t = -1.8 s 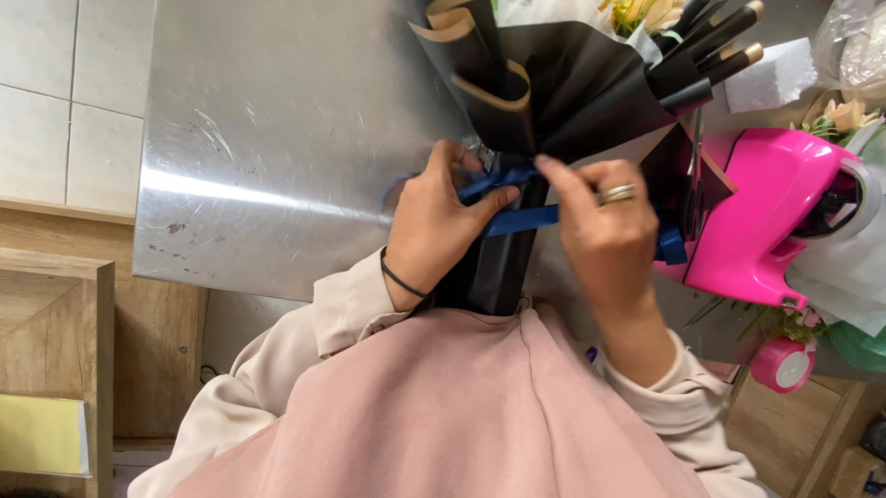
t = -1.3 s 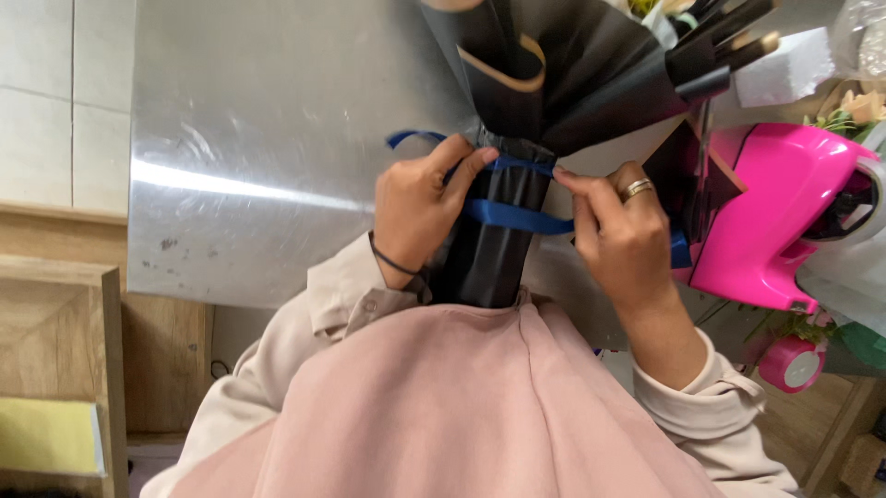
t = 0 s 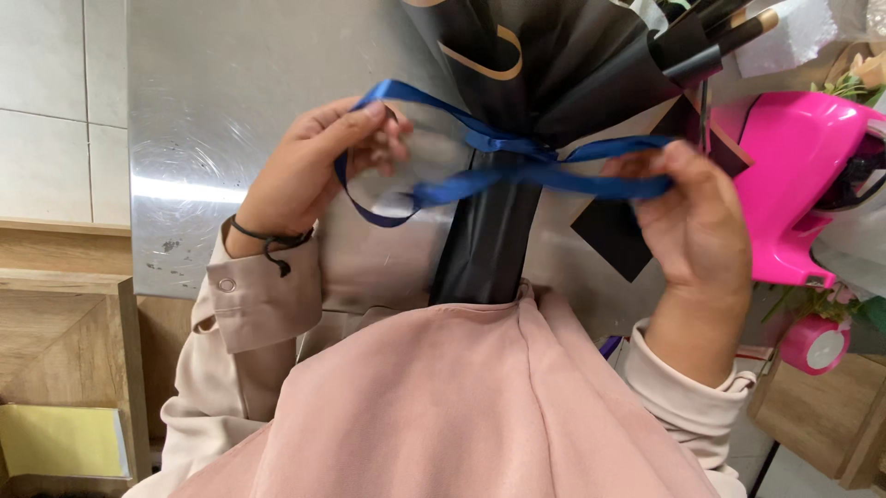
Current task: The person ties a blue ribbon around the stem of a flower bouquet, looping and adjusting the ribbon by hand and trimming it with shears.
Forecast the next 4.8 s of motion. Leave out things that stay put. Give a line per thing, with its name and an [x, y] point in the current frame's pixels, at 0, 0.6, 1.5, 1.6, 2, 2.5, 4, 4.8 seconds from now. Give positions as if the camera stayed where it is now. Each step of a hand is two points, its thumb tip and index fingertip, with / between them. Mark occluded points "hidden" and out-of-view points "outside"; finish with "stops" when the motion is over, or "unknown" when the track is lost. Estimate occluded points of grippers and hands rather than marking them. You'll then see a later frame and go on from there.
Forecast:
blue satin ribbon: [512, 147] [506, 164] [615, 452] [526, 292] [476, 142] [479, 148] hidden hidden
left hand: [377, 110]/[405, 126] [328, 185]/[414, 172] unknown
right hand: [673, 154]/[657, 168] outside/[845, 252] outside [854, 157]/[860, 119] [497, 151]/[536, 170] [503, 179]/[508, 194] unknown

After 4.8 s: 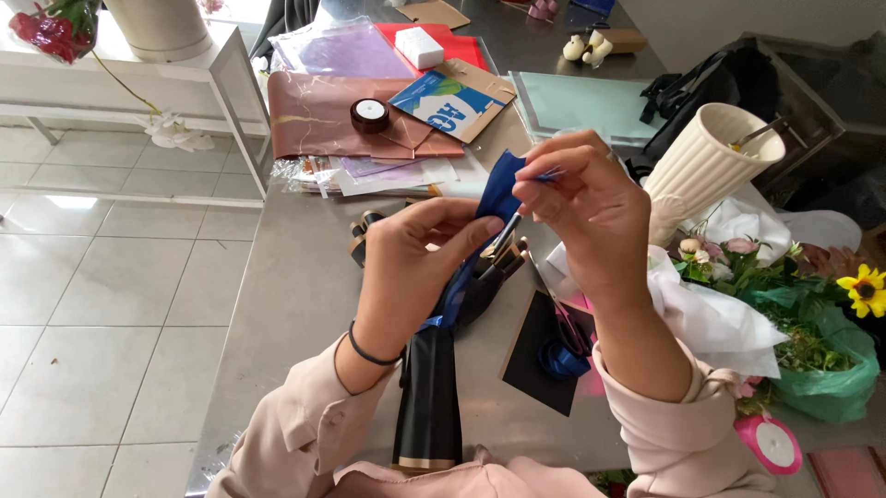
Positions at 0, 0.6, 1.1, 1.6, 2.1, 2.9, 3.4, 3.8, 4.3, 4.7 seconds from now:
flower bouquet in black wrapping: [446, 297] [446, 297] [446, 297] [446, 297] [446, 297] [446, 297] [446, 297] [446, 297] [425, 299] [433, 299]
blue satin ribbon: [478, 235] [473, 237] [471, 245] [483, 235] [470, 285] [447, 288] [449, 304] [449, 314] [431, 334] [423, 338]
left hand: [499, 227]/[496, 219] [482, 202]/[488, 204] [484, 207]/[494, 207] [469, 261]/[472, 247] [456, 337]/[444, 309] [432, 317]/[435, 314] [428, 323]/[433, 321] [412, 322]/[419, 326] [374, 318]/[387, 318] [369, 324]/[383, 327]
right hand: [519, 188]/[526, 179] [502, 199]/[514, 125] [508, 180]/[509, 163] [533, 155]/[539, 154] [594, 195]/[604, 202] [451, 308]/[451, 306] [451, 320]/[452, 316] [492, 324]/[486, 326] [469, 340]/[474, 338] [445, 347]/[442, 346]

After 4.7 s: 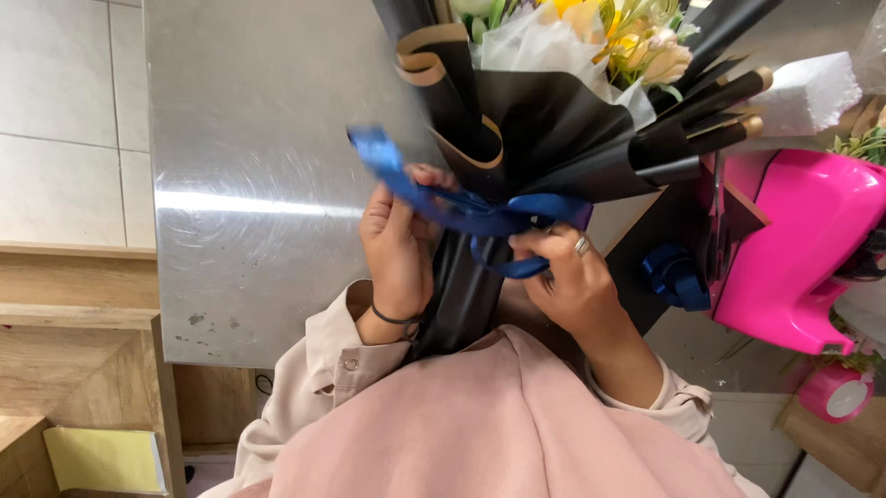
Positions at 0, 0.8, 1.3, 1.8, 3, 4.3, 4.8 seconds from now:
flower bouquet in black wrapping: [523, 145] [501, 145] [553, 149] [560, 148] [553, 120] stops
blue satin ribbon: [491, 219] [490, 233] [515, 235] [559, 239] [547, 217] [519, 193] [482, 179]
left hand: [404, 172]/[427, 179] [449, 201]/[463, 236] [533, 235]/[485, 205] [532, 234]/[538, 209] [551, 241]/[542, 226] [536, 199]/[510, 188] [531, 202]/[526, 175]
right hand: [524, 240]/[520, 241] [522, 224]/[532, 235] [545, 219]/[544, 216] [547, 214]/[555, 206] [609, 227]/[603, 245] [552, 194]/[560, 195] [552, 182]/[558, 182]

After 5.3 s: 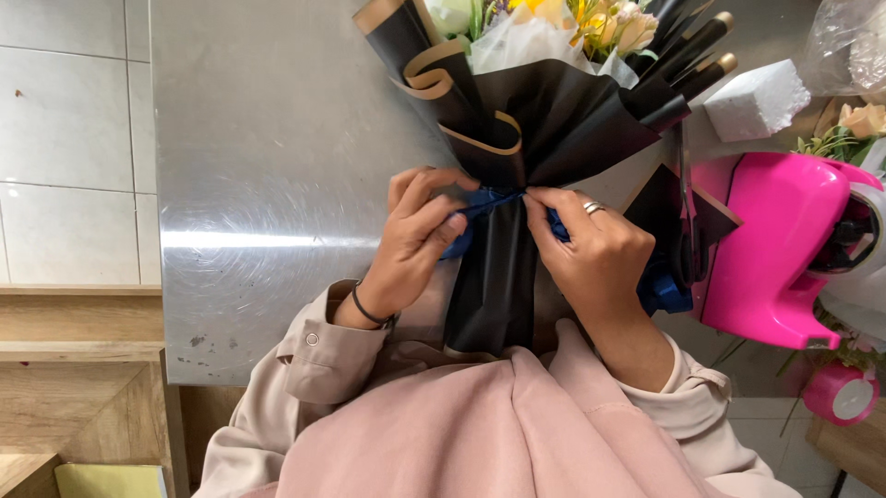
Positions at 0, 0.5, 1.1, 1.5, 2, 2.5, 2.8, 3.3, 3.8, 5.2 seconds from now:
flower bouquet in black wrapping: [523, 138] [517, 133] [510, 141] [493, 170] [480, 162] [490, 168] stops
blue satin ribbon: [491, 201] [476, 195] [473, 199] [493, 225] [484, 207] [479, 229] [486, 238] [506, 254] [473, 243] [451, 246]
left hand: [461, 212]/[464, 227] [420, 171]/[422, 202] [444, 214]/[477, 236] [468, 282]/[461, 280] [449, 265]/[448, 266] [459, 284]/[477, 276] [504, 300]/[484, 282] [527, 284]/[488, 278] [491, 267]/[485, 261] [483, 267]/[480, 277]
right hand: [536, 194]/[543, 199] [539, 190]/[531, 194] [527, 228]/[508, 206] [521, 244]/[504, 241] [529, 232]/[501, 235] [521, 238]/[496, 231] [518, 239]/[494, 223] [556, 308]/[544, 300] [516, 272]/[493, 255] [496, 262]/[479, 216]

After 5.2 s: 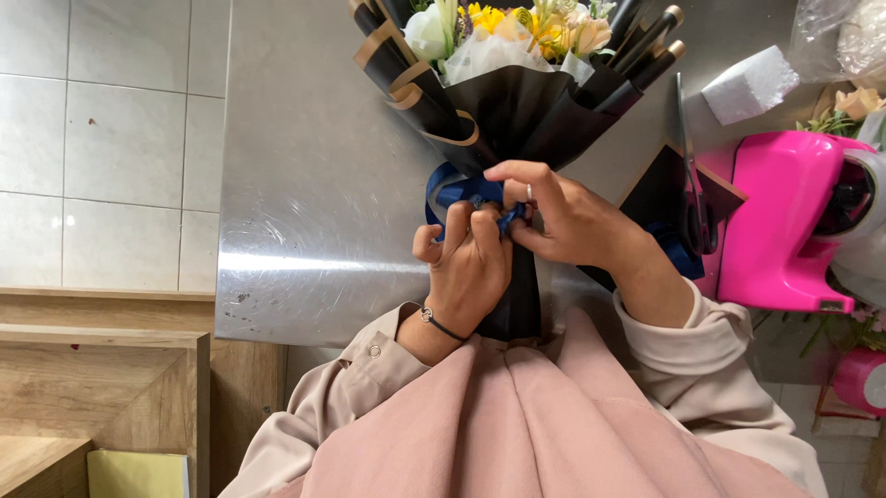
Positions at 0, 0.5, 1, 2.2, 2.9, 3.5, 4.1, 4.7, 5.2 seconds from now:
blue satin ribbon: [473, 194] [509, 199] [509, 189] [502, 183] [514, 198] [501, 211] stops
blue satin ribbon: [676, 252] [676, 252] [676, 252] [676, 252] [676, 252] [707, 254] outside outside [823, 359]
left hand: [502, 226]/[499, 235] [480, 231]/[486, 233] [473, 210]/[474, 211] [445, 154]/[438, 186] [439, 332]/[443, 335] [587, 324]/[591, 305] [799, 320]/[791, 328] [777, 343]/[800, 262] [772, 248]/[806, 247]
right hand: [514, 220]/[498, 168] [652, 175]/[635, 184] [603, 202]/[575, 186] [591, 181]/[589, 203] [578, 317]/[574, 308] [720, 271]/[743, 278] outside outside outside

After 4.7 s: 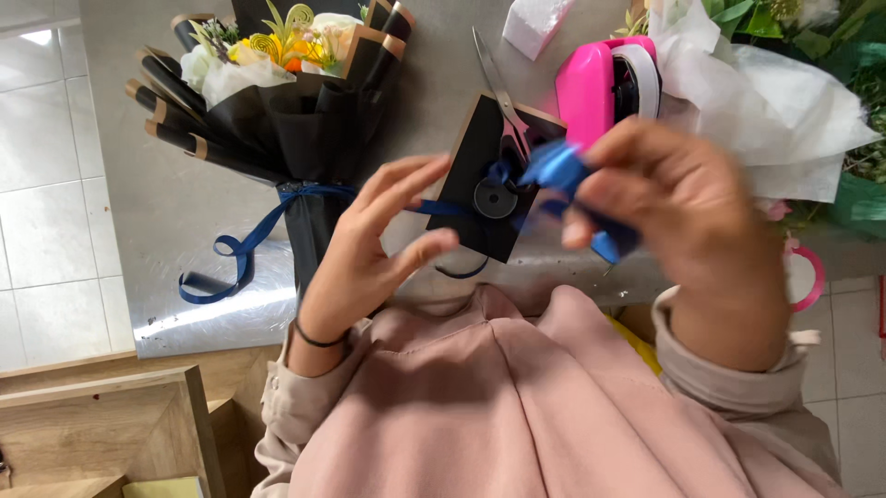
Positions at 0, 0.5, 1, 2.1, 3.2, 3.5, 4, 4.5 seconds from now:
blue satin ribbon: [570, 187] [504, 245] [482, 160] [441, 160] [300, 142] [485, 171] [504, 155] [484, 151]
left hand: [453, 240]/[448, 163] [458, 158]/[467, 148] [479, 182]/[472, 168] [443, 172]/[434, 160] [263, 158]/[227, 121] [466, 190]/[467, 154] [442, 214]/[427, 155] [465, 202]/[457, 194]
right hand: [589, 188]/[589, 177] [556, 321]/[551, 303] [489, 187]/[495, 181] [486, 173]/[478, 162] [521, 273]/[508, 261] [457, 238]/[461, 197] [495, 186]/[499, 178] [475, 192]/[483, 200]

